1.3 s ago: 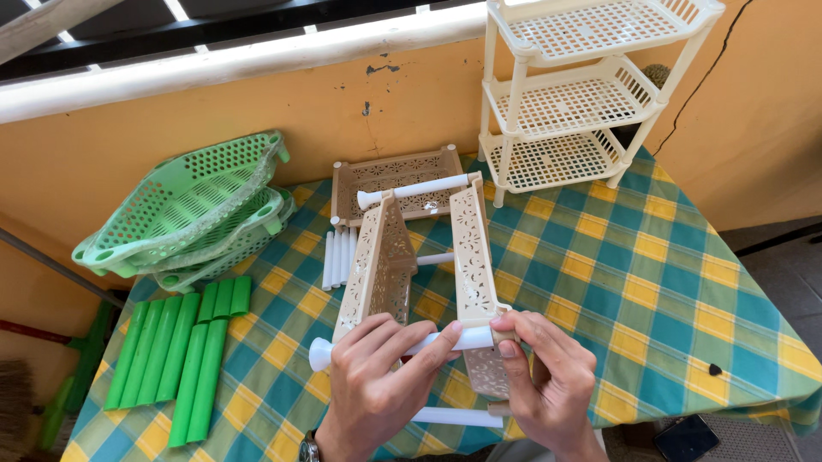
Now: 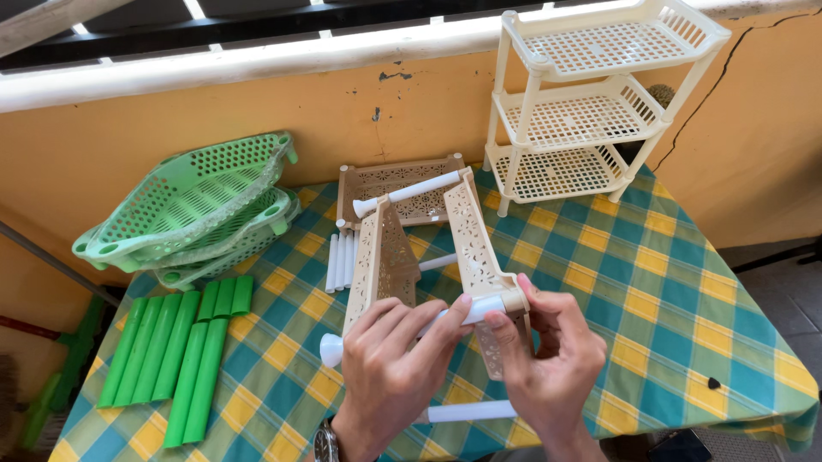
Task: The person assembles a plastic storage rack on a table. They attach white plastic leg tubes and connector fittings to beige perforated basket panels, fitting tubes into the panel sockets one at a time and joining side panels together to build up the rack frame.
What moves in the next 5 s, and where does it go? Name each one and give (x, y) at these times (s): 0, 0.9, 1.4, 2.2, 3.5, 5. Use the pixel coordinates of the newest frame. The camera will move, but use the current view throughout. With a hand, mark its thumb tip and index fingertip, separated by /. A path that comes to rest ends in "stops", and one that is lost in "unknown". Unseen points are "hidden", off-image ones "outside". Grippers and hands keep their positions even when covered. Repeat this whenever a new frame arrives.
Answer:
beige basket rack with white tubes: (426, 285) (437, 321) (432, 306) (426, 292) (414, 291) (414, 304)
left hand: (462, 329)/(467, 296) (468, 238)/(467, 214) (462, 216)/(460, 201) (495, 295)/(504, 259) (451, 368)/(474, 346) (452, 378)/(472, 334)
right hand: (495, 312)/(520, 285) (515, 434)/(546, 315) (514, 402)/(523, 329) (516, 351)/(513, 311) (498, 337)/(496, 316) (513, 350)/(506, 309)

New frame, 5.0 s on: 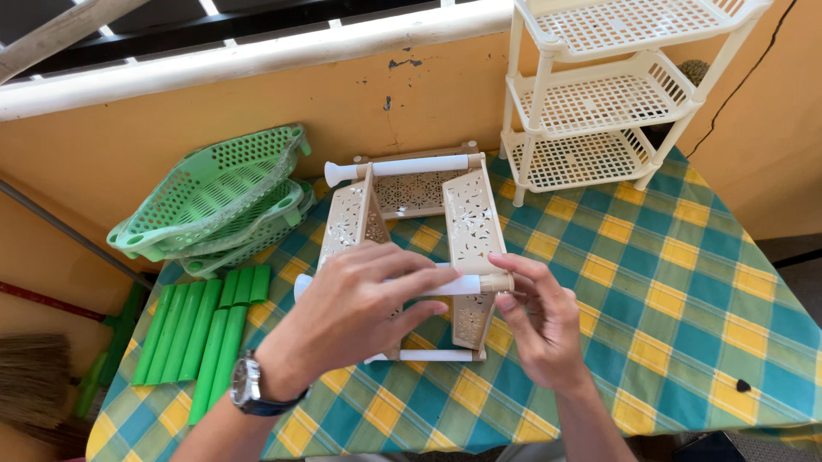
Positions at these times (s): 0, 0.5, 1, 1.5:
beige basket rack with white tubes: (411, 250) (422, 249) (434, 248) (436, 249)
left hand: (439, 307)/(456, 270) (393, 287)/(397, 270) (409, 286)/(405, 271) (412, 287)/(408, 274)
right hand: (501, 295)/(496, 259) (527, 277)/(510, 229) (548, 271)/(521, 219) (549, 278)/(527, 233)

